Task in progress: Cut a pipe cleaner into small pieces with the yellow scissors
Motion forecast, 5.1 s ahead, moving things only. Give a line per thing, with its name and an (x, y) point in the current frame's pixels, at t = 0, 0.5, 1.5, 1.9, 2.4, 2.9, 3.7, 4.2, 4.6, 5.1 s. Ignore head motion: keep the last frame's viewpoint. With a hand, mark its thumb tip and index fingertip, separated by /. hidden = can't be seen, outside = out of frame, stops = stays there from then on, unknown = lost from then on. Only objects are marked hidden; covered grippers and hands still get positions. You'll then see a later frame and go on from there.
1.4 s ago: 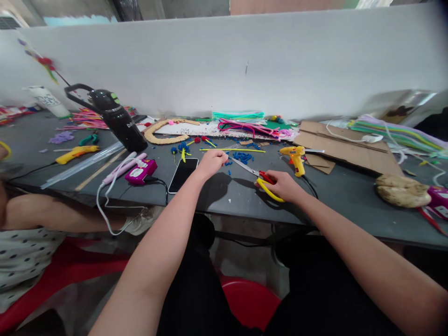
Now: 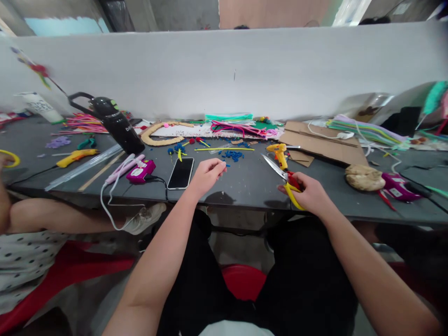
scissors with yellow and red handles: (286, 178) (271, 184) (267, 186) (268, 186) (268, 186) (272, 185) (269, 187) stops
short blue pipe cleaner piece: (227, 166) (234, 165) (235, 170) stops
left hand: (228, 163)/(226, 172) (234, 164)/(232, 173) (233, 168)/(231, 177) (234, 169)/(232, 177) (235, 169)/(233, 177) stops
right hand: (279, 189)/(294, 188) (268, 192)/(272, 183) (268, 195)/(271, 188) (268, 195)/(272, 189) (269, 194)/(274, 191) (267, 195)/(274, 190) (267, 195)/(276, 195) stops

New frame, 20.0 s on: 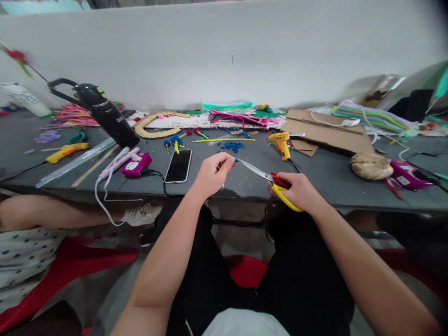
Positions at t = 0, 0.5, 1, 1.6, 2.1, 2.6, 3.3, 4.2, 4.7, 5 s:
left hand: (235, 160)/(234, 168) (236, 160)/(235, 169) (235, 160)/(234, 168) (236, 160)/(234, 168) (234, 158)/(230, 172) (236, 159)/(232, 172) (234, 158)/(230, 171) (232, 156)/(228, 173) (233, 159)/(219, 173) (236, 160)/(221, 174)

